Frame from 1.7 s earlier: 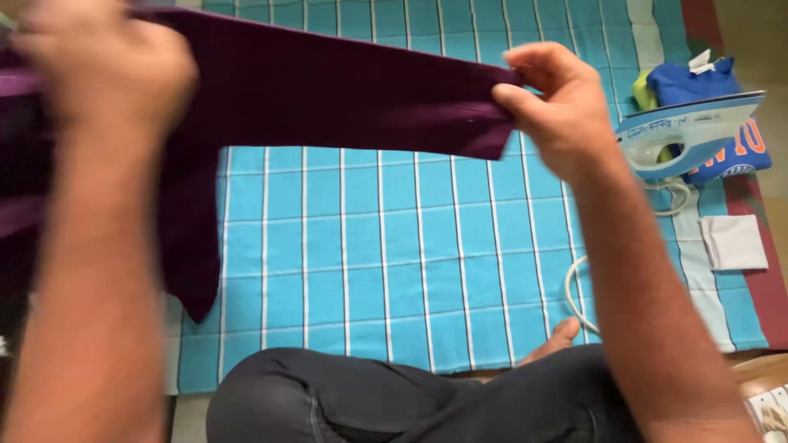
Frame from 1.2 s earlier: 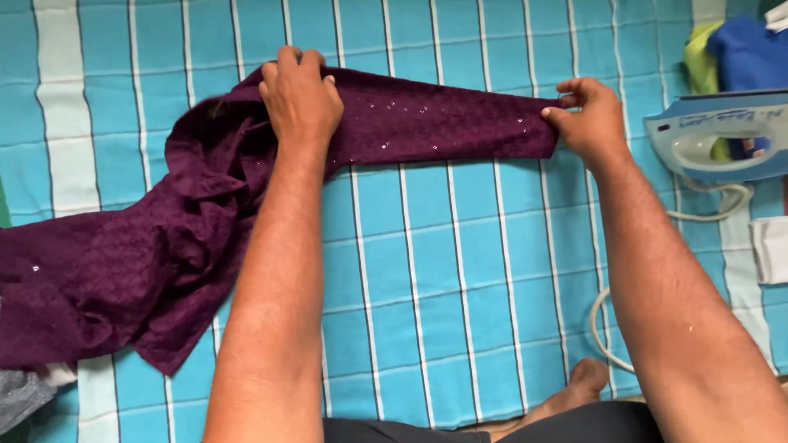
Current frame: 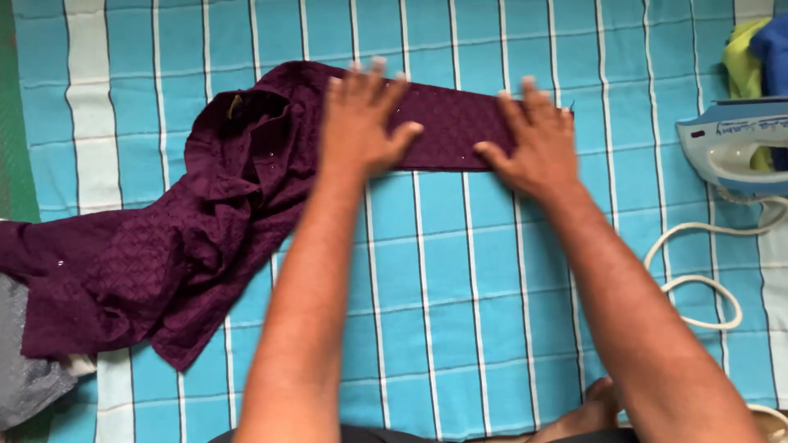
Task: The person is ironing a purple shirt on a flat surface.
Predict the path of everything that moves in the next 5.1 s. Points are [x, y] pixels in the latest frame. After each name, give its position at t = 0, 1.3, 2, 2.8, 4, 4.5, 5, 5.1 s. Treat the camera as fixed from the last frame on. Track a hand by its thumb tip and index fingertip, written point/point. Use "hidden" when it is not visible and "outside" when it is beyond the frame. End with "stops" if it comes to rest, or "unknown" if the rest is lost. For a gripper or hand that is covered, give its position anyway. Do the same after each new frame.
purple shirt: [252, 185] [245, 225] stops
blue and white iron: [741, 145] [724, 153] [542, 181] [523, 154] [519, 166] [444, 126] [406, 136] [394, 127]
left hand: [419, 127]/[403, 72] [372, 241]/[344, 195] [373, 228]/[354, 190] [371, 230]/[353, 192] [372, 227]/[349, 187] stops
right hand: [476, 146]/[503, 89] [686, 183]/[754, 165] [552, 147]/[566, 140] [522, 127]/[530, 103] [516, 146]/[519, 119] [435, 93]/[440, 70] [387, 108]/[394, 91] [373, 94]/[383, 82]

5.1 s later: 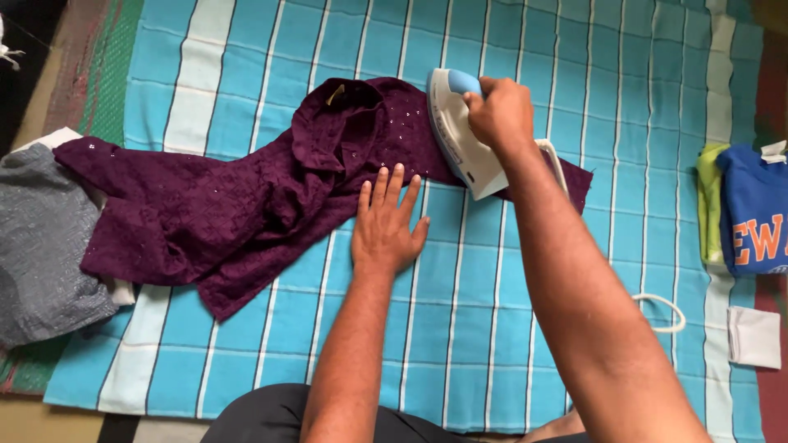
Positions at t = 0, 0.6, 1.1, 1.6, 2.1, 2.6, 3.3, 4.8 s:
blue and white iron: [468, 133] [443, 143] [450, 195] [469, 144] [606, 220] [595, 219] [491, 152] [530, 183]
left hand: [427, 218]/[415, 173] [424, 216]/[402, 167] [410, 217]/[401, 167] [408, 219]/[409, 172] [404, 220]/[407, 175] stops
right hand: [467, 97]/[474, 91] [443, 103]/[451, 105] [448, 165]/[459, 157] [470, 110]/[482, 108] [624, 195]/[635, 182] [605, 206]/[605, 178] [489, 117]/[498, 101] [532, 152]/[545, 148]

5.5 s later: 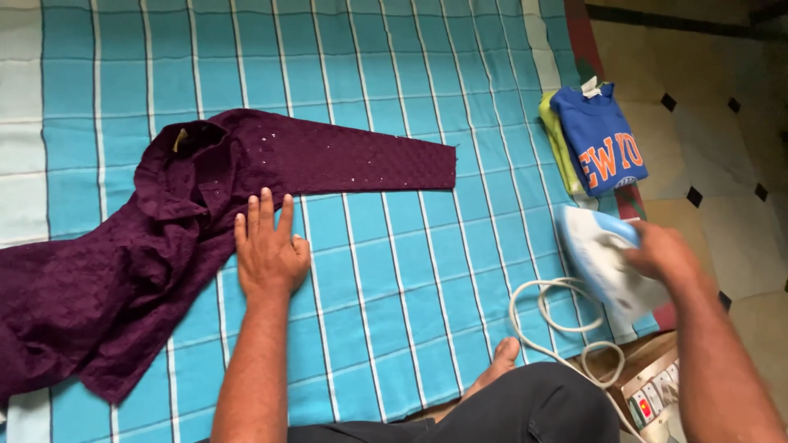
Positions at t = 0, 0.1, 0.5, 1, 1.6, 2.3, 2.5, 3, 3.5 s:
purple shirt: [166, 236] [166, 236] [166, 236] [166, 236] [166, 236] [182, 226] [189, 224] [418, 117] [387, 180]
blue and white iron: [609, 265] [640, 263] [611, 187] [584, 164] [579, 167] [585, 181] stops
left hand: [296, 237]/[285, 194] [296, 237]/[285, 194] [296, 236]/[287, 194] [298, 235]/[289, 192] [292, 234]/[281, 191] [151, 237]/[115, 227] [139, 202]/[128, 200] [370, 16]/[391, 10] [234, 133]/[205, 106]
right hand: [625, 256]/[622, 228] [657, 263]/[653, 232] [611, 210]/[623, 190] [569, 186]/[587, 171] [571, 206]/[593, 179] [387, 264]/[389, 235] [381, 252]/[384, 225] [380, 241]/[386, 192] [482, 164]/[527, 138]

